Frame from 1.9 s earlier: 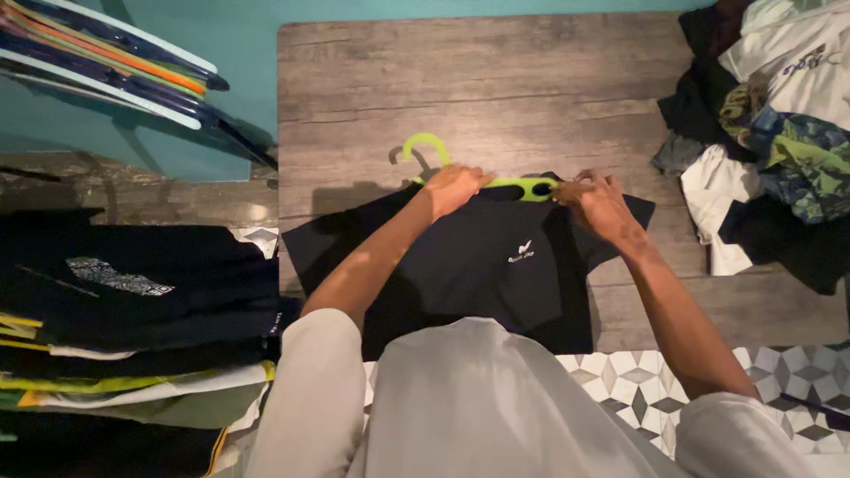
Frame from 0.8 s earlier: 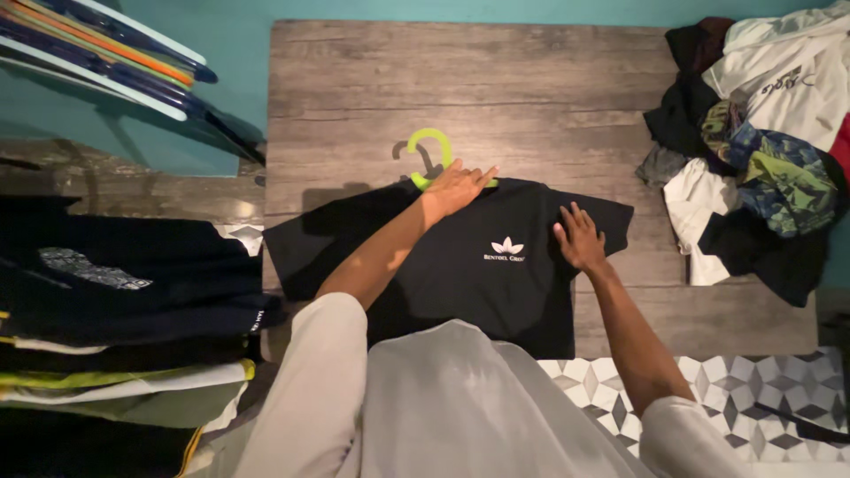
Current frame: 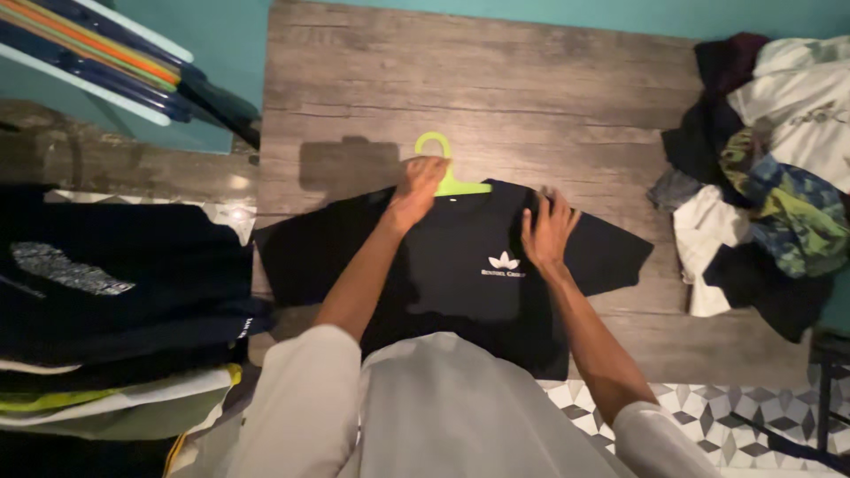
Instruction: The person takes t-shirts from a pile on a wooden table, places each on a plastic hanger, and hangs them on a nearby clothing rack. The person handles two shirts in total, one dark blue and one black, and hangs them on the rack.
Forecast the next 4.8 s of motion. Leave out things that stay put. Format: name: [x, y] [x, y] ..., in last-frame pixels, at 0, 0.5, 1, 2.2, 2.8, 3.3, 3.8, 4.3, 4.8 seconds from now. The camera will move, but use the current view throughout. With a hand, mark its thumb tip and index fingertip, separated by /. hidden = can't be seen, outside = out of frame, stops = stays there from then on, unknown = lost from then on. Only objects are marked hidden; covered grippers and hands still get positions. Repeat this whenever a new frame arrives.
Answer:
black t-shirt with white leaf logo: [458, 281] [436, 262] [431, 261] [439, 260] [446, 261] [445, 256] [449, 262] [444, 260] [448, 279]
left hand: [428, 186]/[446, 162] [314, 201]/[311, 193] [287, 191]/[287, 188] [365, 169]/[359, 162] [412, 161]/[409, 161] [413, 158]/[413, 158] [412, 175]/[405, 158] [407, 175]/[398, 151] [329, 230]/[316, 206]
right hand: [527, 211]/[540, 192] [429, 143]/[447, 129] [449, 131]/[461, 123] [484, 168]/[483, 160] [475, 164]/[476, 160] [461, 157]/[465, 149] [452, 141]/[465, 143] [488, 150]/[499, 135] [572, 247]/[593, 225]

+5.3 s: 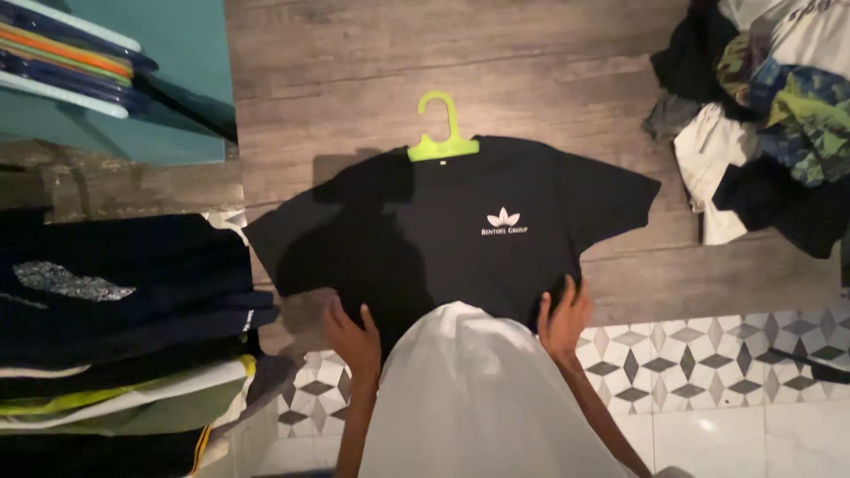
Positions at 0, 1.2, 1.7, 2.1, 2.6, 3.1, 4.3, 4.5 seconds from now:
black t-shirt with white leaf logo: [454, 246] [457, 262] [454, 226] [450, 167] [454, 145] [451, 155] [458, 171] [463, 170]
lime green plastic hanger: [445, 145] [445, 145] [449, 113] [442, 45] [441, 8] [435, 25] stops
left hand: [365, 301]/[338, 293] [408, 231]/[397, 210] [403, 186]/[390, 161] [398, 120]/[382, 95] [398, 89]/[383, 64] [405, 224]/[385, 199] [486, 241]/[478, 210] [506, 238]/[500, 203]
right hand: [546, 290]/[568, 271] [506, 230]/[515, 200] [503, 181]/[510, 151] [498, 112]/[506, 81] [497, 80]/[507, 47] [509, 212]/[518, 182] [572, 195]/[589, 179] [588, 145]/[603, 118]

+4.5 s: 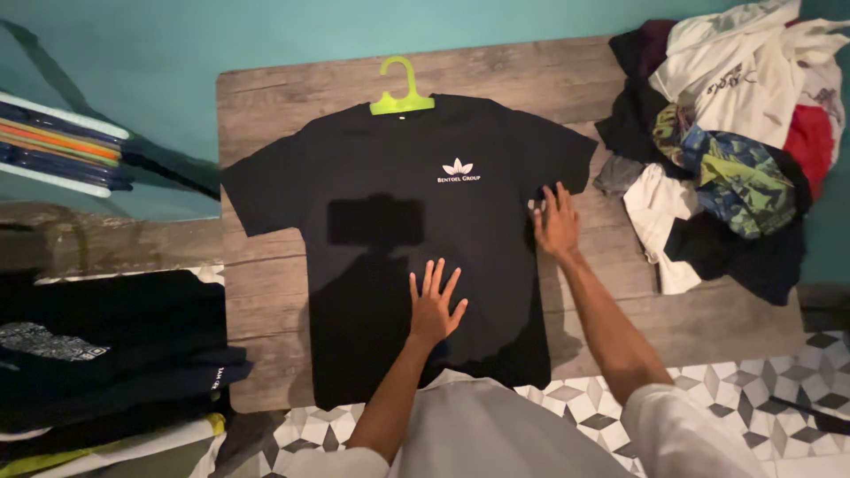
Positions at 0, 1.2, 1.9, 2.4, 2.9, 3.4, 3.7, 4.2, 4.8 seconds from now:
black t-shirt with white leaf logo: [420, 239] [408, 268] stops
left hand: [465, 301]/[457, 268] [448, 364]/[429, 333] [318, 277]/[300, 254] [287, 276]/[244, 250] [320, 332]/[289, 310] [321, 357]/[302, 333] [362, 344]/[351, 316] [367, 336]/[356, 312] [375, 347]/[364, 324]
right hand: [537, 211]/[547, 186] [513, 295]/[525, 266] [477, 393]/[512, 327] [484, 400]/[514, 340] [479, 397]/[511, 340] [475, 376]/[505, 338] [471, 344]/[491, 313] [482, 341]/[495, 306] [493, 345]/[503, 319]

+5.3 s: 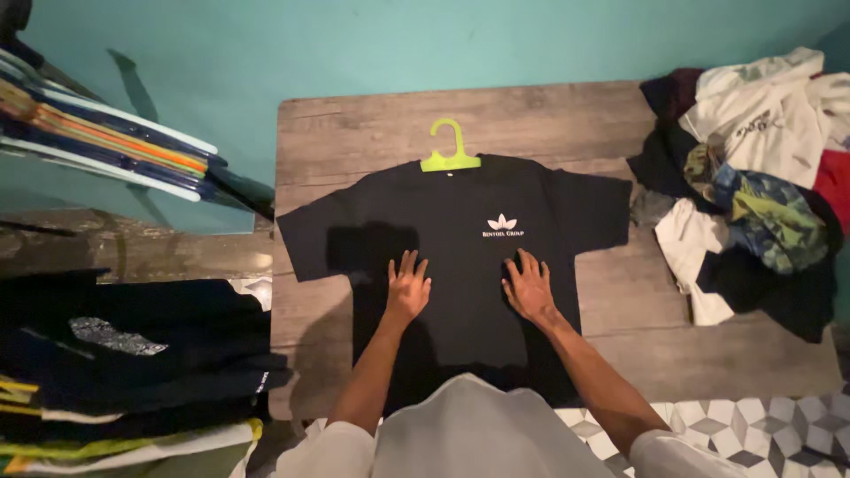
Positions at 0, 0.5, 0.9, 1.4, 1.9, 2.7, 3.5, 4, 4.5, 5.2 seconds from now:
black t-shirt with white leaf logo: [462, 279] [462, 279] [468, 249] [471, 251] [462, 275] [472, 333] [452, 388] [387, 410] [304, 453] [74, 458]
lime green plastic hanger: [452, 161] [452, 161] [452, 136] [450, 139] [451, 167] [538, 223] [454, 305] [333, 370] [215, 414] [4, 395]
left hand: [429, 281]/[425, 260] [426, 211]/[419, 195] [435, 169]/[427, 158] [441, 171]/[433, 152] [440, 176]/[434, 165] [347, 260]/[335, 259] [316, 285]/[307, 277] [289, 295]/[274, 282] [200, 326]/[186, 311] [136, 338]/[121, 333]
right hand: [505, 281]/[508, 259] [499, 207]/[504, 187] [482, 165]/[487, 149] [475, 167]/[479, 146] [475, 180]/[479, 170] [557, 196]/[561, 184] [485, 244]/[493, 231] [404, 290]/[408, 280] [342, 318]/[346, 305] [196, 297]/[218, 294]

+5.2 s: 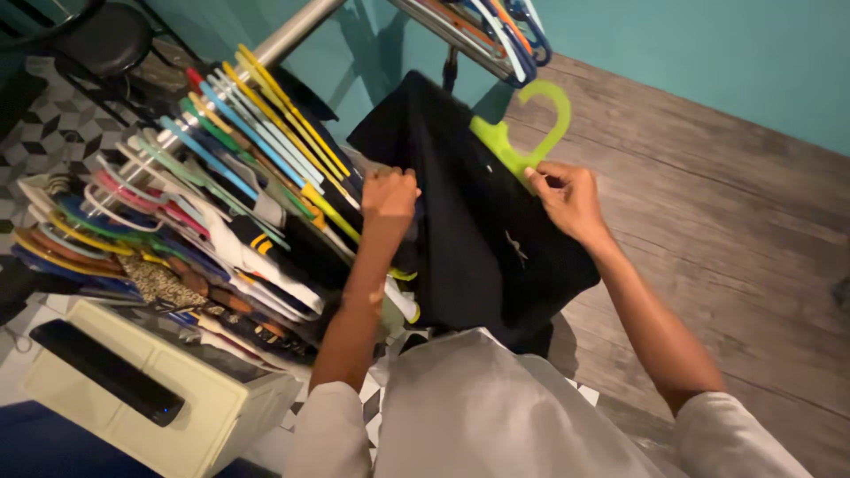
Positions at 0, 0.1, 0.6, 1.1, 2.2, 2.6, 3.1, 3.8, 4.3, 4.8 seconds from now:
black t-shirt with white leaf logo: [485, 226] [476, 218] [480, 195] [458, 189] [424, 169] [436, 132] [441, 117] [422, 157] [431, 200] [435, 213]
lime green plastic hanger: [513, 149] [508, 137] [494, 86] [461, 91] [337, 42] [392, 7] [402, 10] [358, 27] [307, 27] hidden
left hand: [418, 188]/[408, 179] [416, 193]/[407, 187] [417, 216]/[398, 211] [435, 181]/[421, 178] [331, 66]/outside [312, 80]/[300, 16] [309, 63]/[293, 9] [307, 55]/[286, 4] [331, 52]/[291, 5] [302, 47]/[311, 13]
right hand: [530, 171]/[537, 179] [525, 160]/[529, 162] [512, 106]/[523, 121] [479, 116]/[484, 116] [371, 71]/[376, 68] [419, 29]/[427, 33] [426, 39]/[432, 44] [382, 52]/[389, 53] [341, 106]/[336, 98] [334, 122]/[335, 110]

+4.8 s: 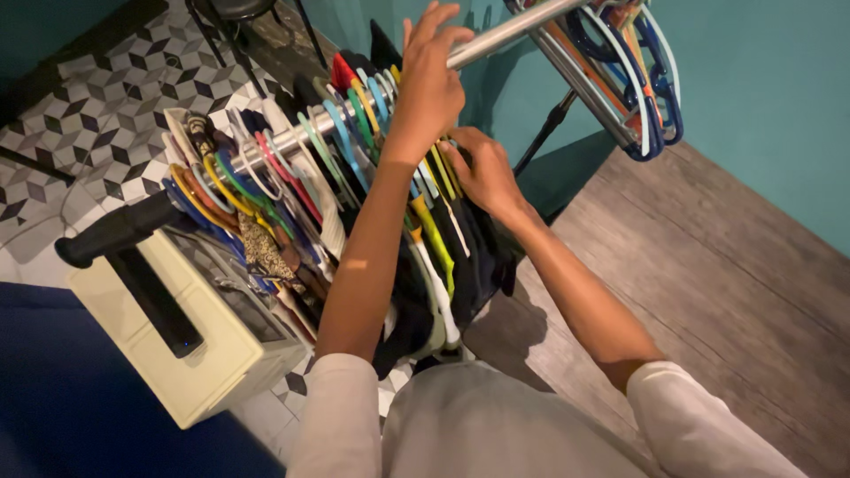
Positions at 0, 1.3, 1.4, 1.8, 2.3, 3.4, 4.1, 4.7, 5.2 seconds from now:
black t-shirt with white leaf logo: [489, 246] [405, 191] stops
left hand: [445, 66]/[469, 39] [523, 353]/[523, 345] [536, 362]/[537, 355] [618, 383]/[625, 376] outside outside outside outside outside
right hand: [445, 145]/[449, 133] [520, 359]/[518, 326] [544, 369]/[544, 334] [620, 415]/[621, 389] outside outside outside outside outside

